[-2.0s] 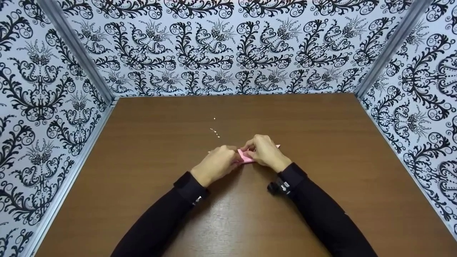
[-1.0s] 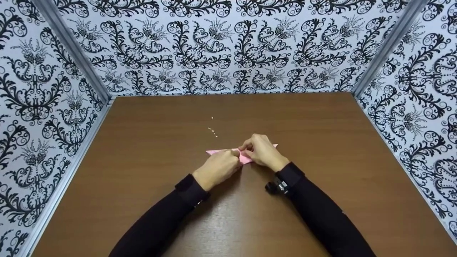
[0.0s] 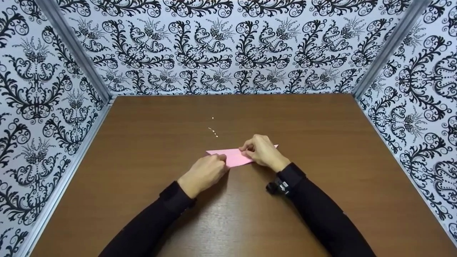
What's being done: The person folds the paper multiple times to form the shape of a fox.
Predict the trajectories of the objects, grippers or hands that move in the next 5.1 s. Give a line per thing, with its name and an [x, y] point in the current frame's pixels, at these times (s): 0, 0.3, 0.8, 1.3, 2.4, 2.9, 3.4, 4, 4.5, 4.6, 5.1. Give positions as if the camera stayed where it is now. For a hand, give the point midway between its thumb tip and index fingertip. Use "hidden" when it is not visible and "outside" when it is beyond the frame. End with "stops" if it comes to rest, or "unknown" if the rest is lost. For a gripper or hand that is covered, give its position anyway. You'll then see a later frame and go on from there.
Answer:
left hand: [227, 169] [226, 170] [232, 168] [237, 166] stops
right hand: [243, 153] [242, 154] [243, 154] [243, 154] [244, 157] [245, 157] [246, 158] [252, 158] [256, 160] [258, 160] [268, 160]

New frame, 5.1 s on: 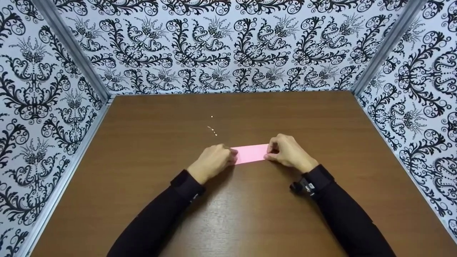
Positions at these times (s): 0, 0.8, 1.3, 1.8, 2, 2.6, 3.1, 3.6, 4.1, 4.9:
pink origami paper: [244, 154] [245, 153] [245, 154] [245, 154] [244, 154] [245, 153] [246, 148] [243, 146] [243, 143] [251, 137]
left hand: [236, 165] [235, 166] [235, 166] [236, 166] [235, 167] [243, 151] [246, 145] [241, 146] [243, 141] [248, 141]
right hand: [268, 158] [269, 147] [270, 150] [272, 148] [271, 146] [271, 144] [272, 138] [268, 130] [265, 129] [265, 127]

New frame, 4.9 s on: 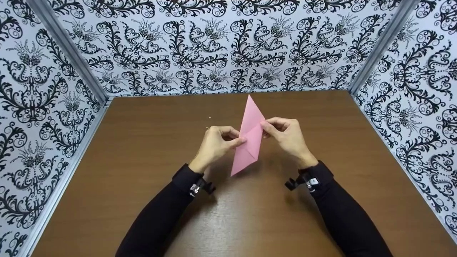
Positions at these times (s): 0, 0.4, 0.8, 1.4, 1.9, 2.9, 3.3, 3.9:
pink origami paper: [249, 136] [250, 138] [250, 137] [248, 136] [247, 133] [241, 127] [239, 125] [238, 124]
left hand: [246, 141] [248, 143] [247, 141] [246, 138] [244, 135] [238, 128] [235, 126] [234, 126]
right hand: [262, 127] [263, 126] [261, 127] [258, 130] [256, 132] [251, 140] [249, 144] [249, 145]

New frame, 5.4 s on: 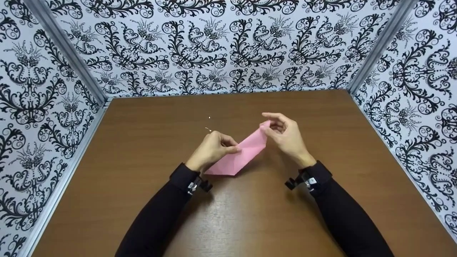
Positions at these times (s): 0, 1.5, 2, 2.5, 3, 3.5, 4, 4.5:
left hand: [242, 153] [237, 150] [243, 155] [238, 167] stops
right hand: [263, 124] [266, 146] [266, 148] [266, 147] [267, 146] [261, 155] [256, 163] [256, 164]

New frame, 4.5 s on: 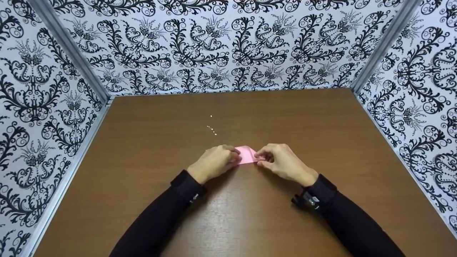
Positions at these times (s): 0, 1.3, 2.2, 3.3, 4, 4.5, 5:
right hand: [257, 163] [255, 170] [251, 166] [248, 165] [251, 172] [252, 173] [251, 168]

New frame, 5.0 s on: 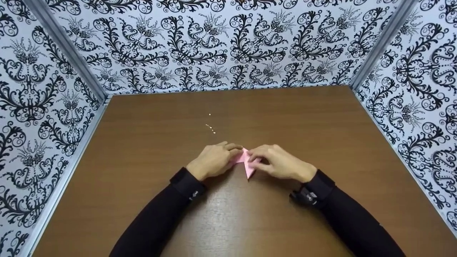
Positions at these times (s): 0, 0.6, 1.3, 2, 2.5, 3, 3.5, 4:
right hand: [250, 166] [250, 151] [247, 151] [251, 153] [256, 157] [262, 162] [266, 163] [256, 154]

